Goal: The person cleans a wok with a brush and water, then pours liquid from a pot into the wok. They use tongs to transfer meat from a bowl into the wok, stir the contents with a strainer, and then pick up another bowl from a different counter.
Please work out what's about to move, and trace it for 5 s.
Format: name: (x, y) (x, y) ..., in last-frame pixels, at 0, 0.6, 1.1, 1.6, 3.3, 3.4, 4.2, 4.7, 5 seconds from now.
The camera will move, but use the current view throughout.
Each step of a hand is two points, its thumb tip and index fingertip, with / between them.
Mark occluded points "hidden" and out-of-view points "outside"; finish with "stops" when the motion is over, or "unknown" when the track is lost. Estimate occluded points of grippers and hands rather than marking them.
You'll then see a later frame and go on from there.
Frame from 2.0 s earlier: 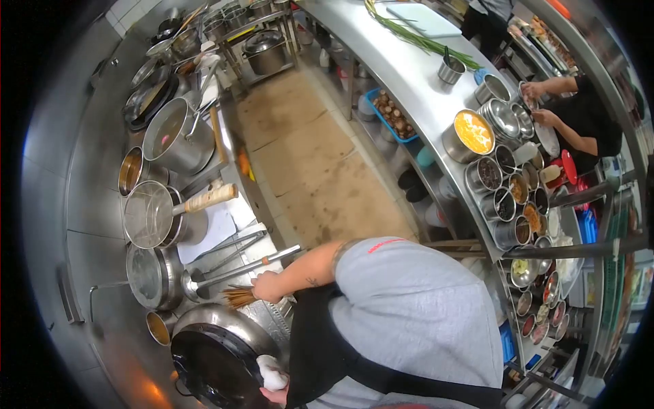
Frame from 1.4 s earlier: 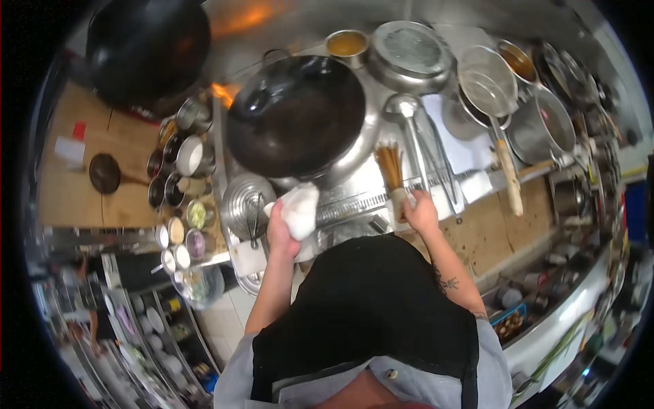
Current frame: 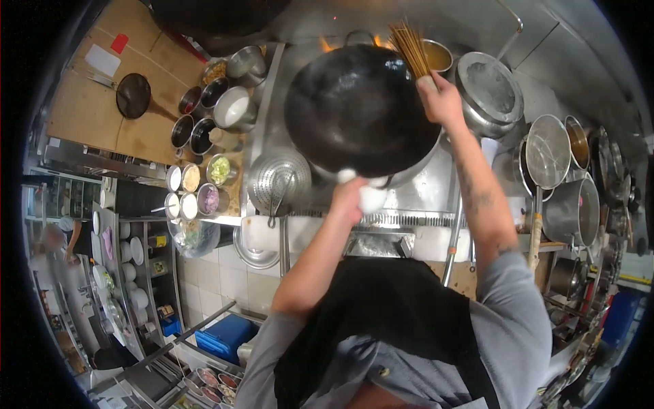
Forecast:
black wok: (363, 110) (268, 191) (246, 175) (269, 166) (361, 110) (362, 110) (362, 110) (361, 111) (364, 105)
bamboo wok brush: (417, 63) (471, 193) (468, 184) (467, 200) (419, 40) (373, 97) (421, 102) (416, 93) (334, 125)
white cloth: (369, 195) (265, 300) (259, 283) (270, 273) (369, 194) stops
left hand: (364, 178)/(364, 178) (258, 288)/(257, 276) (251, 271)/(249, 260) (259, 256)/(263, 251) (364, 178)/(366, 176) stops
right hand: (426, 87)/(435, 75) (470, 212)/(481, 198) (467, 213)/(479, 196) (464, 223)/(476, 210) (414, 66)/(417, 61) (377, 111)/(380, 105) (408, 113)/(412, 108) (402, 111)/(409, 106) (342, 132)/(343, 128)

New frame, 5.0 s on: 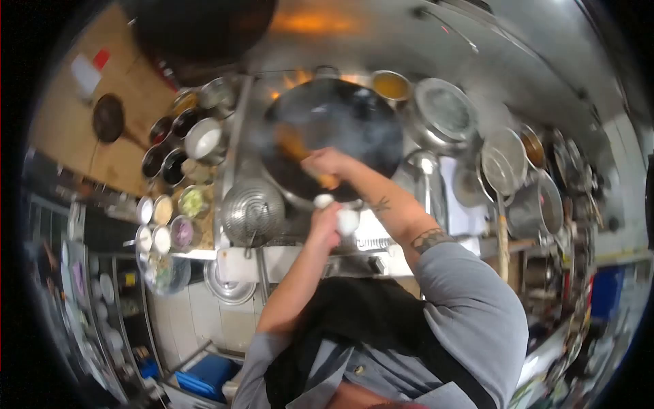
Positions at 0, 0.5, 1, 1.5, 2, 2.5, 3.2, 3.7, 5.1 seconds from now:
bamboo wok brush: (304, 155) (419, 189) (400, 223) (404, 231) stops
white cloth: (344, 219) (316, 261) (306, 268) (321, 266) (345, 263) (314, 261) (294, 269) (325, 276) (470, 179)
mesh strainer with wooden handle: (504, 162) (504, 162) (504, 162) (504, 162) (504, 162) (504, 162) (504, 162) (504, 162) (508, 270)
steel oil pot: (474, 184) (474, 184) (474, 184) (474, 184) (474, 184) (474, 184) (474, 184) (474, 184) (489, 180)
left hand: (339, 202)/(341, 200) (304, 252)/(318, 250) (292, 263)/(309, 257) (308, 261)/(324, 255) (334, 253)/(348, 251) (301, 259)/(317, 253) (284, 267)/(298, 262) (313, 272)/(327, 264) (481, 172)/(473, 169)
right hand: (314, 161)/(314, 157) (409, 219)/(426, 205) (396, 248)/(410, 234) (411, 260)/(424, 247) (425, 315)/(435, 306) (408, 300)/(414, 291) (405, 282)/(405, 273) (510, 252)/(516, 252) (479, 362)/(483, 351)

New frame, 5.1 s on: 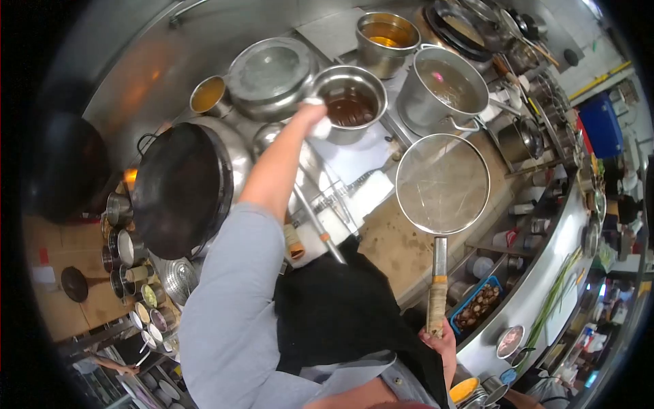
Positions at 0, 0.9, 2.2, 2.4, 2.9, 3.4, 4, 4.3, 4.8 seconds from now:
white cloth: (319, 121) (320, 102) (95, 180) (72, 197) (90, 270) (90, 261) (90, 250) (90, 244) (95, 216)
mesh strainer with wooden handle: (442, 184) (405, 169) (219, 142) (185, 140) (147, 211) (154, 219) (150, 226) (147, 235) (144, 233)
steel oil pot: (347, 103) (353, 103) (131, 171) (101, 189) (106, 263) (122, 266) (127, 265) (132, 257) (132, 245)
left hand: (324, 105)/(319, 107) (325, 94)/(315, 86) unknown
right hand: (424, 334)/(431, 314) (416, 294)/(417, 281) unknown

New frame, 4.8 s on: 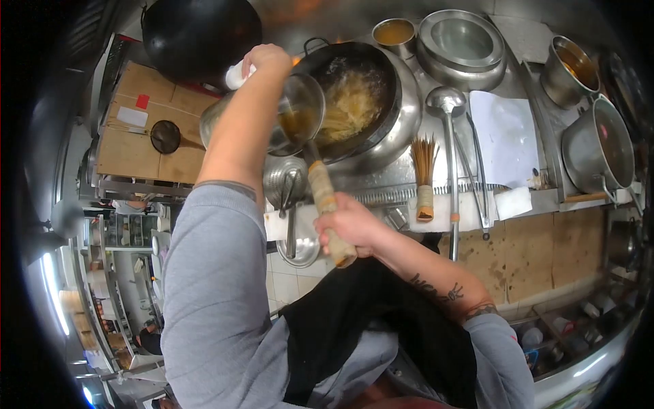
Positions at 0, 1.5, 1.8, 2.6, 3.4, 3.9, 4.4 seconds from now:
white cloth: (237, 76) (482, 85) (496, 108) (504, 180) (528, 99) (319, 239) (318, 197)
mesh strainer with wooden handle: (288, 115) (338, 106) (353, 101) (352, 104) (368, 43) (387, 10) (529, 57)
steel oil pot: (268, 119) (513, 94) (520, 98) (519, 112) stops
left hand: (272, 69)/(271, 65) (492, 74)/(480, 60) (498, 94)/(487, 90) (505, 165)/(505, 172) (534, 93)/(535, 96) (308, 240)/(323, 230) (302, 189)/(318, 183)
right hand: (317, 224)/(318, 210) (410, 231)/(399, 219) (418, 237)/(415, 239) (406, 234)/(399, 220) (427, 175)/(424, 156) (417, 103)/(430, 76) (511, 189)/(514, 178)

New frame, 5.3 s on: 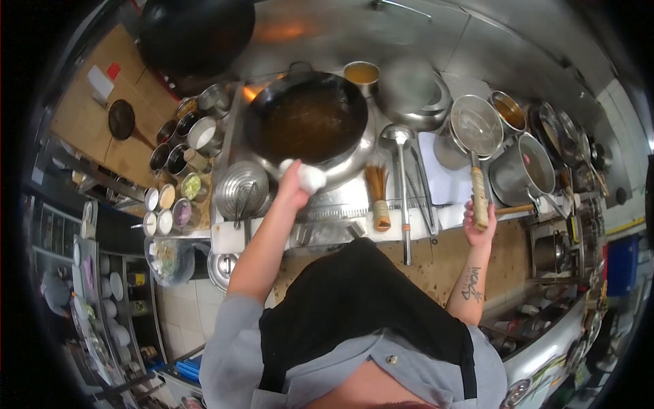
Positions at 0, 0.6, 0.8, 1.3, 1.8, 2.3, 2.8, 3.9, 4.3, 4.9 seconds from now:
white cloth: (309, 177) (311, 174) (311, 178) (328, 228) (333, 222) (329, 224) stops
steel bowl of reddish meat: hidden hidden hidden (515, 388) (515, 388) (515, 388) (515, 388) (515, 388) (513, 388) (527, 343)
left hand: (296, 161)/(306, 162) (307, 162)/(311, 161) (306, 164)/(310, 164) (327, 229)/(316, 212) (332, 225)/(318, 210) (329, 230)/(315, 218) (328, 226)/(320, 221) (399, 273)/(401, 265) (433, 289)/(437, 284) (463, 305)/(462, 301)
right hand: (493, 203)/(474, 197) (462, 250)/(445, 249) (435, 285)/(425, 290) (404, 335)/(399, 339) (414, 325)/(412, 326) (419, 342)/(419, 342) (412, 350)/(409, 353) (509, 354)/(503, 348) (518, 378)/(516, 366) (510, 348)/(507, 343)

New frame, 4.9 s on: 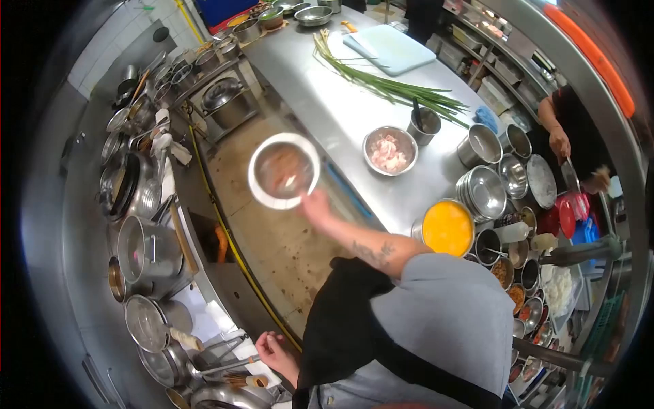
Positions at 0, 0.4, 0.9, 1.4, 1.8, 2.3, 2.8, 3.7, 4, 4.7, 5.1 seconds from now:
steel bowl of reddish meat: (283, 171) (290, 405) outside outside outside outside outside outside stops
long metal tongs: (219, 350) (219, 350) (219, 350) (217, 353) (215, 350) (197, 383) outside outside outside outside outside
left hand: (268, 337)/(266, 334) outside outside outside outside outside outside outside outside outside outside
right hand: (300, 192)/(297, 197) (310, 396)/(309, 391) (277, 372)/(282, 364) (233, 346)/(225, 340) (231, 343)/(221, 337) (219, 376)/(211, 365) outside outside outside outside outside

